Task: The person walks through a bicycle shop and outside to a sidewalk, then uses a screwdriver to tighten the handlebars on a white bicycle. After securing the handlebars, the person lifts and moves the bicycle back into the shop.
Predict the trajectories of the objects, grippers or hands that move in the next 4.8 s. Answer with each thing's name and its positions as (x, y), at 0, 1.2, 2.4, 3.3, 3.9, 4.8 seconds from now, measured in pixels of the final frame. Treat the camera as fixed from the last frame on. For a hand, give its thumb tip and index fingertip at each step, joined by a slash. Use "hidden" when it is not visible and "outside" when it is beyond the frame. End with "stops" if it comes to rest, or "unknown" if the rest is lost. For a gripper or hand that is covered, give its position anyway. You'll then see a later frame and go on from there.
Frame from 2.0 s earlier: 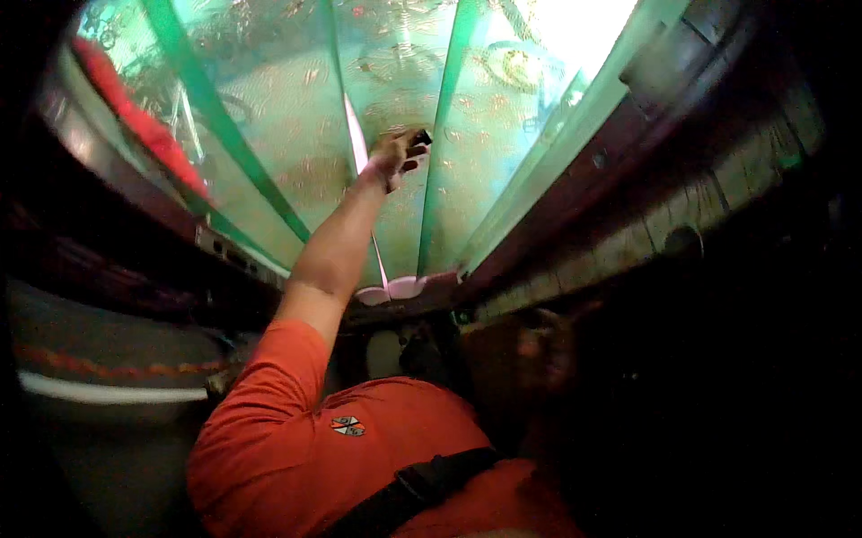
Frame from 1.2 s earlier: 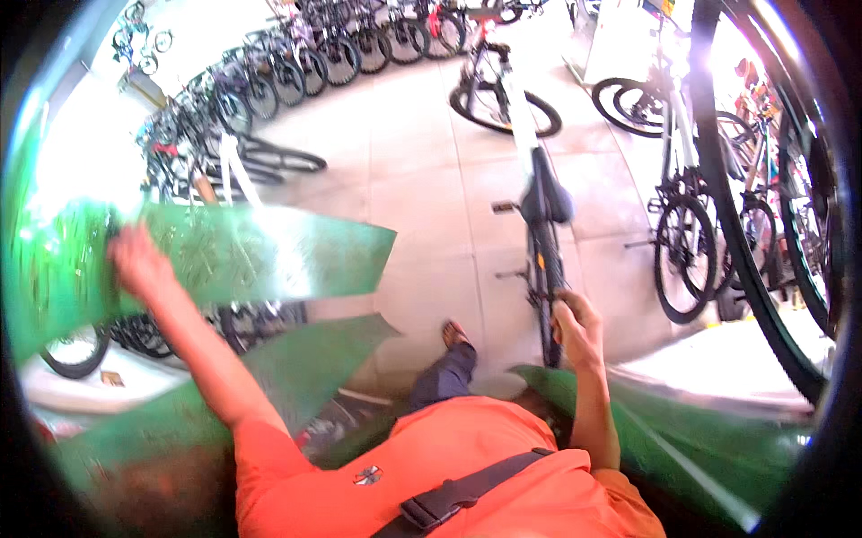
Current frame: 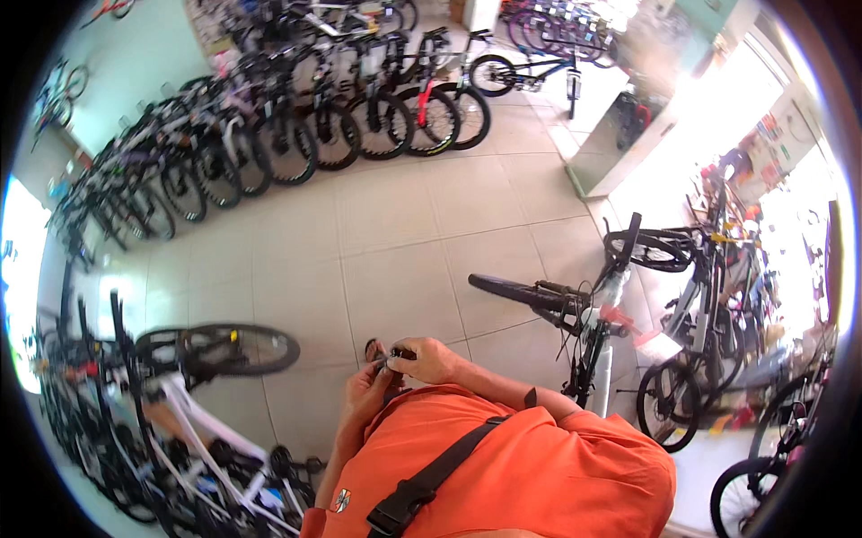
small black bicycle bell: (399, 355) (531, 82) (622, 70) (665, 91) (685, 103) (701, 105)
left hand: (389, 368)/(395, 363) (529, 79)/(529, 86) (623, 70)/(619, 71) (664, 90)/(666, 91) (685, 101)/(686, 102) (700, 104)/(700, 106)
right hand: (394, 362)/(394, 358) (535, 79)/(531, 84) (622, 68)/(624, 70) (667, 92)/(663, 91) (686, 105)/(683, 104) (701, 104)/(702, 108)

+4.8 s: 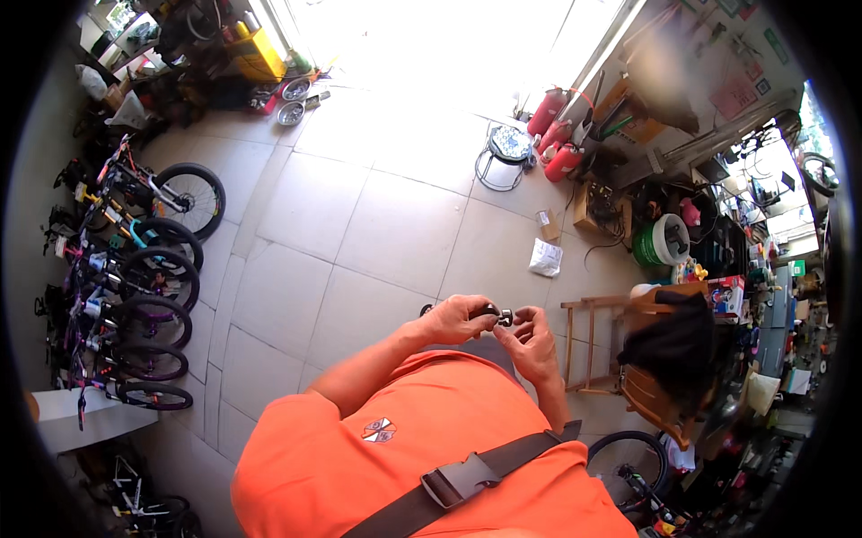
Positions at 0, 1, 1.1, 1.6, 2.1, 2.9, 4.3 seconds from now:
small black bicycle bell: (498, 315) (379, 55) (385, 38) outside outside outside outside
left hand: (491, 320)/(495, 315) (383, 62)/(384, 67) (384, 47)/(386, 50) outside outside outside outside
right hand: (497, 329)/(511, 324) (380, 42)/(384, 51) (384, 27)/(387, 34) outside outside outside outside

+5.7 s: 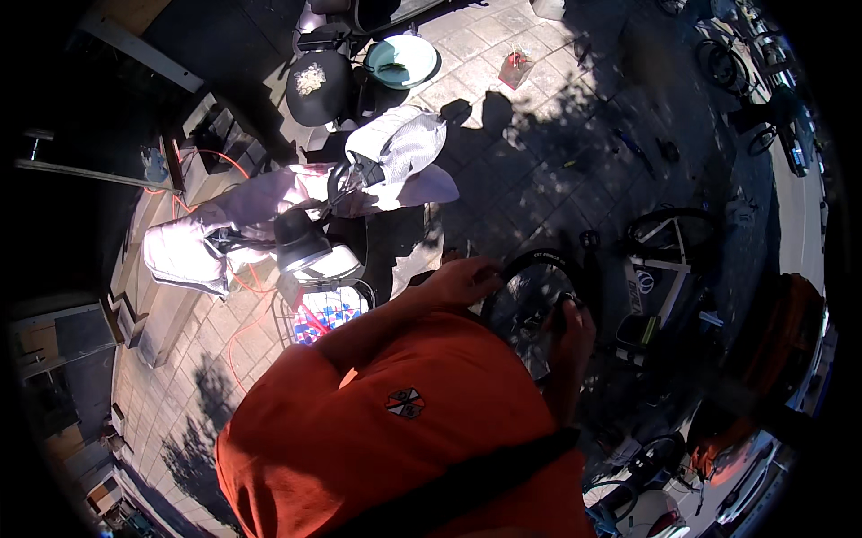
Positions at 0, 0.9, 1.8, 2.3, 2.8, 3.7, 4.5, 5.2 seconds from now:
small black bicycle bell: (568, 301) (500, 5) outside stops
gray box-shaped device with cable: hidden outside (299, 29) (299, 27) (300, 28) (300, 25) stops
left hand: (493, 279)/(493, 263) outside (313, 39)/(321, 36) (311, 41)/(321, 37) stops
right hand: (569, 301)/(563, 298) (501, 1)/(499, 8) outside stops

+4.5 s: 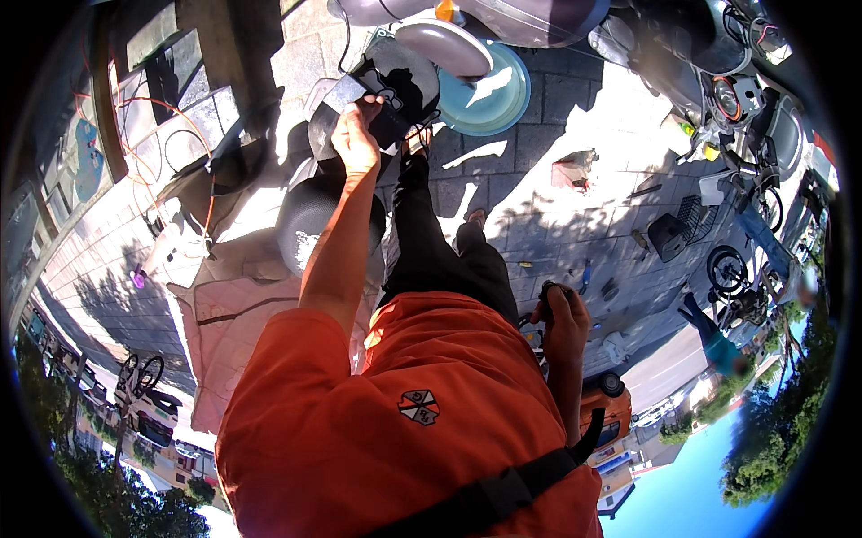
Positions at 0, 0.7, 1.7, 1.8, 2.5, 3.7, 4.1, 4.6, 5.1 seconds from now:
small black bicycle bell: (547, 295) (548, 293) (559, 310) (564, 310) (573, 365) hidden hidden hidden (513, 405)
yellow-handled screwdriver: (524, 265) (524, 265) (524, 265) (524, 265) (524, 265) (524, 265) (516, 255) (515, 317) (517, 410)
gray box-shaped device with cable: (345, 94) (345, 94) (351, 93) (356, 95) (566, 390) hidden hidden hidden hidden
left hand: (350, 108)/(369, 100) (350, 108)/(369, 101) (342, 94)/(361, 91) (348, 95)/(366, 95) (588, 332)/(581, 323) (531, 261)/(531, 259) (519, 248)/(517, 245) (515, 310)/(512, 303) (518, 407)/(513, 402)
right hand: (556, 288)/(548, 290) (558, 287)/(549, 288) (572, 305)/(562, 297) (573, 313)/(563, 301) (573, 369)/(572, 363) (493, 342)/(484, 339) (477, 336)/(471, 334) (495, 337)/(489, 330) (506, 406)/(504, 401)

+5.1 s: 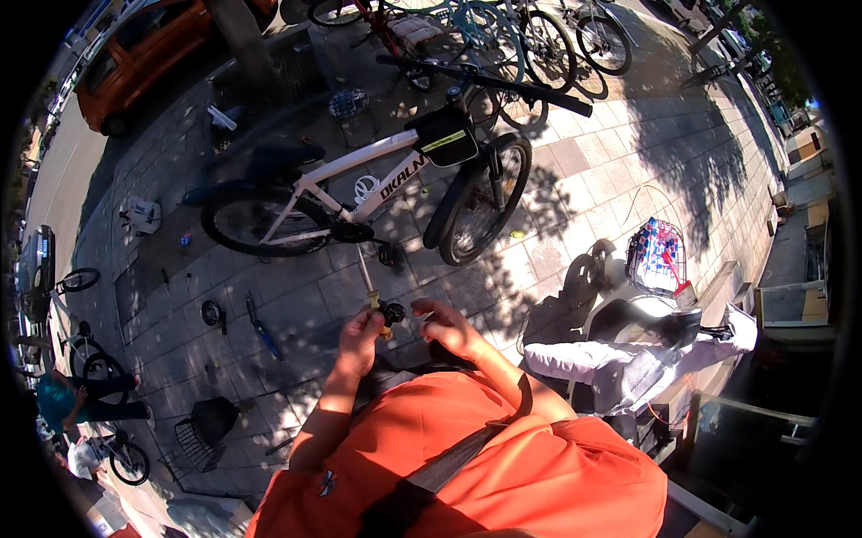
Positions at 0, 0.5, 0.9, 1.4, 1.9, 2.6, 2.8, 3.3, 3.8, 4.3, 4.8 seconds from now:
small black bicycle bell: (392, 313) (393, 220) (349, 174) (339, 156) (317, 162) (317, 156) (318, 158) (318, 164) (324, 162) (319, 159) (313, 150)
yellow-handled screwdriver: (372, 296) (443, 211) (431, 186) (425, 167) (395, 169) (395, 171) (399, 171) (399, 184) (410, 189) (402, 188) (398, 187)
left hand: (382, 316)/(392, 314) (375, 222)/(387, 217) (332, 175)/(348, 173) (327, 161)/(344, 157) (312, 168)/(330, 158) (314, 163)/(328, 153) (315, 165)/(330, 154) (318, 171)/(330, 158) (323, 169)/(333, 158) (319, 168)/(327, 155) (314, 159)/(321, 153)
right hand: (419, 325)/(410, 308) (440, 240)/(447, 231) (455, 205)/(463, 198) (460, 158)/(461, 158) (428, 161)/(429, 160) (428, 163)/(429, 165) (431, 164)/(430, 167) (430, 177)/(424, 190) (445, 180)/(438, 177) (437, 180)/(423, 184) (424, 180)/(411, 187)

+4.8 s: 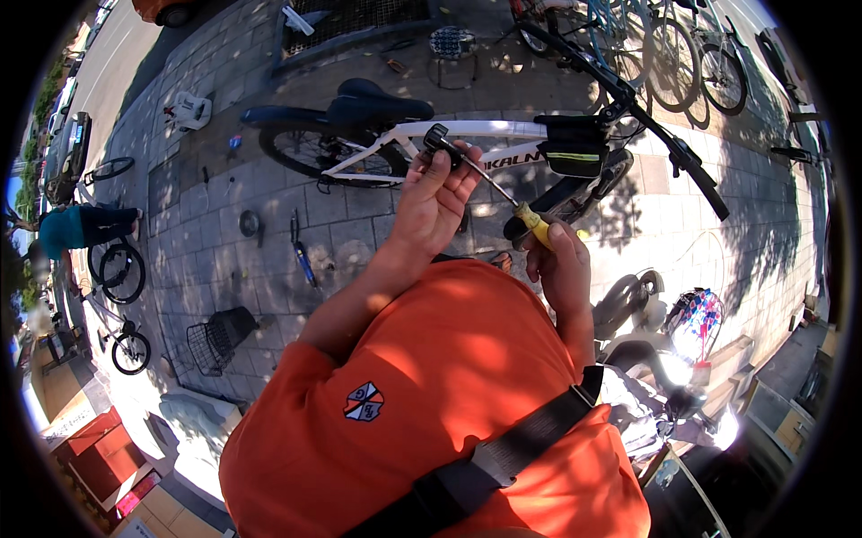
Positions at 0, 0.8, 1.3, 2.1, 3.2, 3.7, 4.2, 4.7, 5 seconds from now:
small black bicycle bell: (440, 143) (472, 171) (475, 171) (474, 175) (466, 180) (465, 181) (500, 206) (527, 232) (547, 220)
left hand: (441, 156)/(451, 149) (471, 185)/(478, 177) (474, 186)/(481, 178) (475, 185)/(484, 177) (466, 191)/(469, 182) (461, 189)/(457, 175) (512, 227)/(504, 189) (545, 245)/(533, 214) (554, 234)/(542, 206)
right hand: (558, 223)/(536, 216) (497, 220)/(505, 223) (497, 196)/(491, 187) (496, 200)/(496, 189) (488, 199)/(490, 189) (484, 195)/(479, 197) (520, 219)/(523, 220) (555, 238)/(552, 236) (572, 220)/(565, 234)

